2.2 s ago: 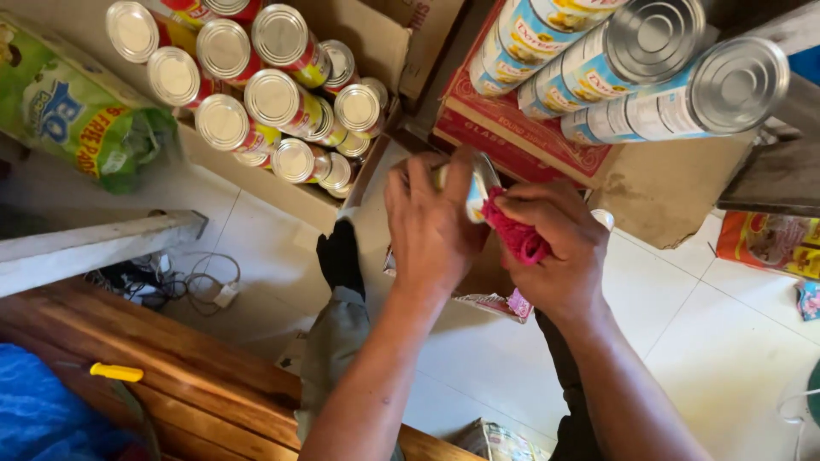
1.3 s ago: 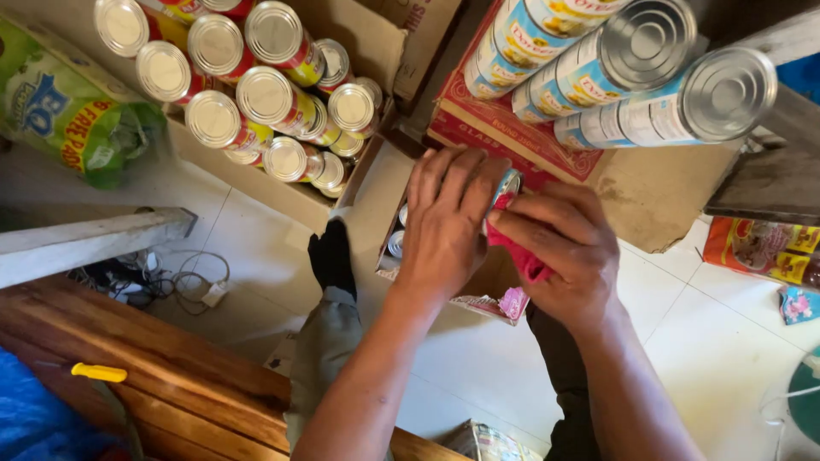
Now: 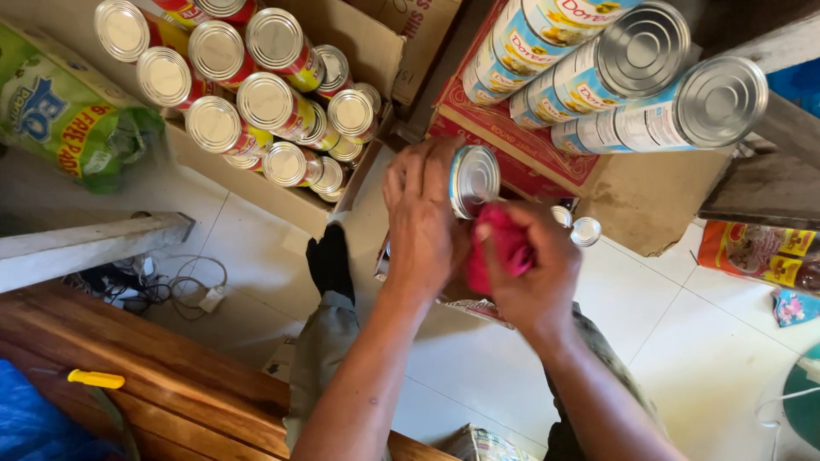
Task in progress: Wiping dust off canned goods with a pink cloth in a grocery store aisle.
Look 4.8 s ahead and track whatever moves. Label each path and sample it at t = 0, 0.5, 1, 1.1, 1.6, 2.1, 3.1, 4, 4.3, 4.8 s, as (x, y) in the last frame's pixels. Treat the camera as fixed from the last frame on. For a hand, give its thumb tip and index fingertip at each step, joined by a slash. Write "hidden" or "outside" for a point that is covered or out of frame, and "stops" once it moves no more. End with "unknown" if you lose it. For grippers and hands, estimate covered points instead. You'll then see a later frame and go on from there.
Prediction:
blue and white Doreen can: (469, 182) (476, 185) (440, 175) (439, 178) (454, 186) (467, 198) (475, 201) (436, 183) (440, 183) (384, 169)
pink cloth: (500, 247) (540, 229) (521, 229) (512, 234) (493, 228) (514, 229) (549, 227) (536, 208) (524, 214) (489, 223)
left hand: (488, 228)/(458, 139) (498, 220)/(460, 132) (430, 150)/(439, 151) (410, 146)/(440, 153) (423, 147)/(460, 166) (450, 163)/(471, 184) (441, 160)/(478, 189) (384, 153)/(438, 164) (389, 158)/(441, 160) (323, 154)/(380, 156)
right hand: (479, 230)/(495, 212) (520, 208)/(527, 185) (523, 206)/(536, 191) (504, 217)/(525, 192) (493, 229)/(486, 199) (509, 217)/(513, 201) (551, 200)/(567, 199) (531, 186)/(561, 171) (533, 194)/(566, 189) (501, 210)/(530, 193)

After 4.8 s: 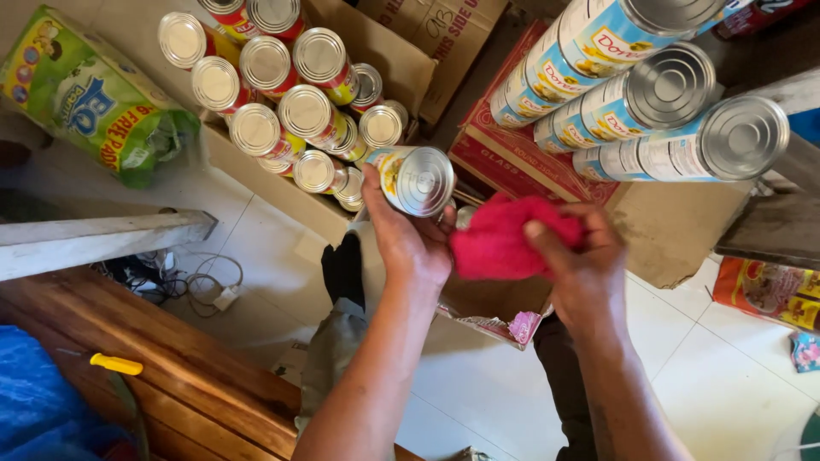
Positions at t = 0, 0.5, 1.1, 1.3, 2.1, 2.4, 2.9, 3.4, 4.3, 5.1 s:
blue and white Doreen can: (411, 179) (421, 186) (427, 185) (416, 186) (423, 184) (419, 181) (475, 200) (441, 195) (471, 210) (463, 201)
pink cloth: (510, 238) (484, 251) (493, 248) (494, 244) (452, 291) (451, 296) (480, 265) (469, 332) (457, 331) (458, 324)
left hand: (355, 161)/(408, 167) (373, 162)/(411, 159) (390, 160)/(414, 158) (375, 160)/(404, 157) (398, 151)/(406, 158) (379, 168)/(412, 167) (439, 159)/(467, 183) (389, 173)/(441, 170) (433, 180)/(470, 181) (426, 176)/(456, 179)
right hand: (523, 225)/(552, 211) (499, 260)/(498, 206) (494, 251)/(506, 210) (496, 249)/(527, 230) (441, 332)/(433, 303) (450, 329)/(437, 298) (460, 266)/(463, 233) (457, 347)/(440, 320) (445, 359)/(432, 291) (451, 350)/(441, 287)

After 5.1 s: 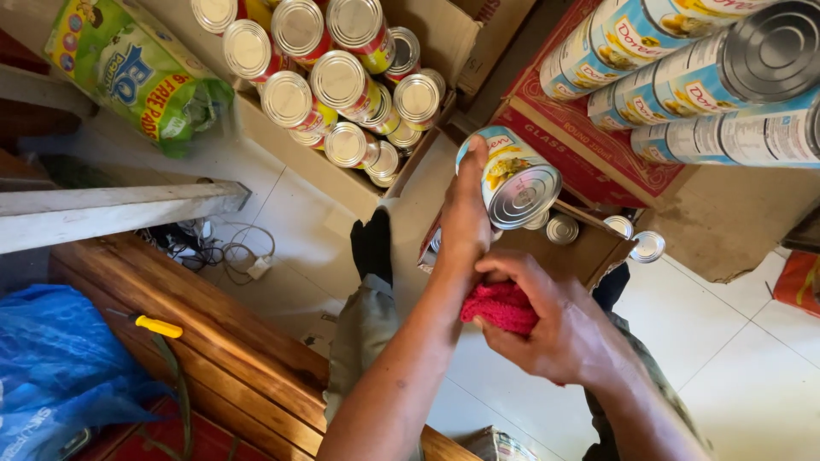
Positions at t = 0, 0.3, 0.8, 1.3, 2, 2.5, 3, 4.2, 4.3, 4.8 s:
blue and white Doreen can: (510, 178) (514, 180) (500, 172) (501, 168) (506, 167) (504, 165) (499, 164) (495, 160) (497, 160) (492, 154)
pink cloth: (500, 307) (506, 305) (511, 315) (532, 296) (538, 255) (537, 227) (534, 229) (536, 228) (539, 226) (566, 262)
left hand: (472, 150)/(503, 154) (480, 146)/(513, 170) (446, 141)/(496, 162) (465, 130)/(490, 141) (500, 143)/(474, 158) (504, 138)/(470, 157) (501, 133)/(467, 157) (487, 144)/(466, 146) (492, 145)/(468, 154) (437, 122)/(486, 142)
right hand: (491, 333)/(483, 269) (497, 337)/(485, 255) (501, 323)/(477, 282) (506, 252)/(500, 255) (517, 236)/(514, 232) (517, 232)/(511, 234) (519, 238)/(508, 246) (521, 248)/(518, 241) (523, 240)/(520, 226) (552, 233)/(561, 200)

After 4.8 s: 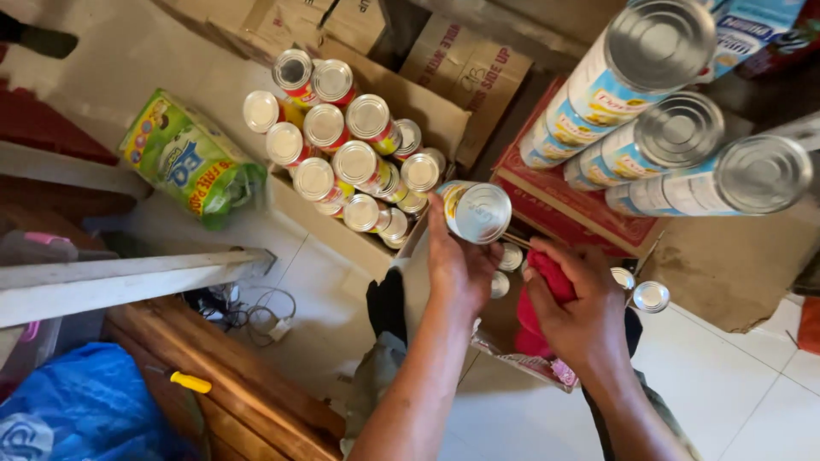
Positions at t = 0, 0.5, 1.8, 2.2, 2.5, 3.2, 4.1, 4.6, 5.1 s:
blue and white Doreen can: (473, 210) (487, 218) (514, 225) (518, 226) (517, 229) (511, 235) (501, 228) (500, 226) (508, 224)
pink cloth: (541, 297) (538, 247) (518, 276) (525, 275) (530, 284) (550, 274) (513, 284) (545, 277) (583, 272)
left hand: (425, 188)/(468, 201) (446, 189)/(489, 210) (489, 193)/(505, 220) (496, 193)/(510, 224) (499, 196)/(509, 225) (499, 201)/(512, 223) (463, 197)/(491, 226) (464, 192)/(493, 222) (492, 215)/(486, 199)
right hand: (527, 273)/(529, 245) (515, 255)/(543, 229) (508, 273)/(517, 255) (509, 276)/(528, 249) (514, 270)/(526, 250) (538, 258)/(559, 245) (505, 285)/(509, 268) (527, 275)/(548, 259) (577, 246)/(600, 233)

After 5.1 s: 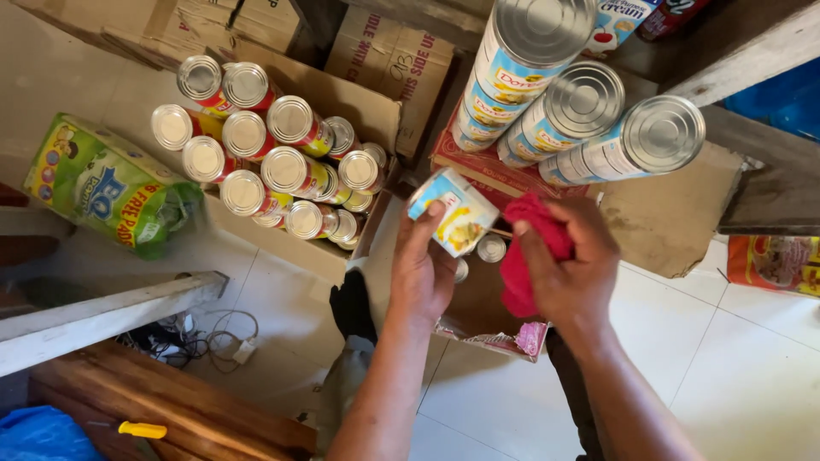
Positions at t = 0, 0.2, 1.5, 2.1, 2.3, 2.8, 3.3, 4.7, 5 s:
blue and white Doreen can: (454, 211) (451, 216) (472, 218) (472, 235) (479, 244) (467, 240) (477, 243) (473, 236) (472, 230)
pink cloth: (529, 250) (471, 276) (475, 278) (509, 262) (529, 251) (513, 248) (516, 242) (515, 255) (497, 256)
left hand: (435, 204)/(430, 188) (441, 205)/(433, 183) (451, 198)/(463, 188) (438, 203)/(470, 211) (437, 204)/(477, 214) (460, 206)/(474, 198) (472, 212)/(481, 211) (432, 200)/(469, 194) (439, 198)/(472, 191)
right hand: (520, 225)/(540, 209) (464, 273)/(467, 258) (458, 269)/(465, 252) (499, 241)/(516, 229) (523, 217)/(535, 207) (502, 231)/(508, 211) (517, 236)/(516, 205) (526, 218)/(530, 198) (489, 264)/(504, 232)

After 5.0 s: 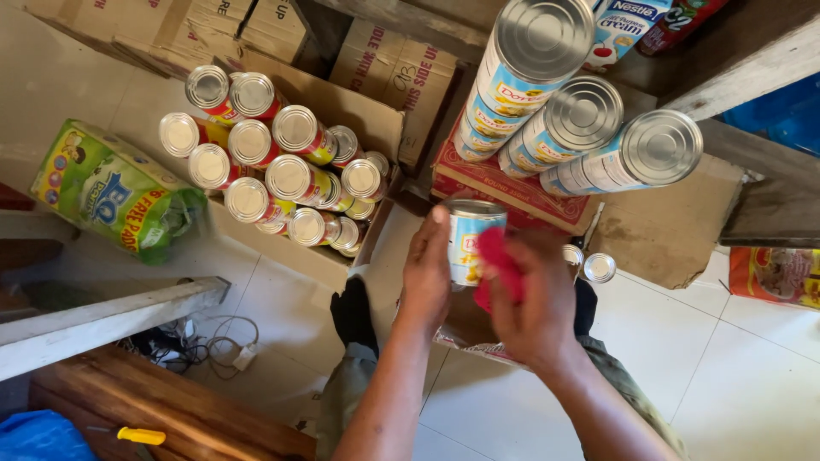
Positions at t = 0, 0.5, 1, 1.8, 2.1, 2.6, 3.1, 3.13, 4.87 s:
blue and white Doreen can: (473, 241) (476, 245) (473, 249) (387, 304) (481, 303) (680, 408) hidden hidden hidden
pink cloth: (497, 266) (508, 268) (511, 274) (487, 367) (589, 360) (641, 307) (601, 323) (607, 323) hidden
left hand: (441, 209)/(473, 202) (447, 217)/(477, 198) (432, 211)/(473, 208) (374, 308)/(363, 264) (517, 327)/(492, 246) (719, 450)/(724, 351) unknown
right hand: (489, 275)/(504, 243) (514, 242)/(536, 223) (519, 220)/(515, 217) (488, 317)/(475, 297) (611, 294)/(575, 282) (666, 269)/(650, 270) (631, 270)/(611, 264) (634, 272)/(613, 265) unknown

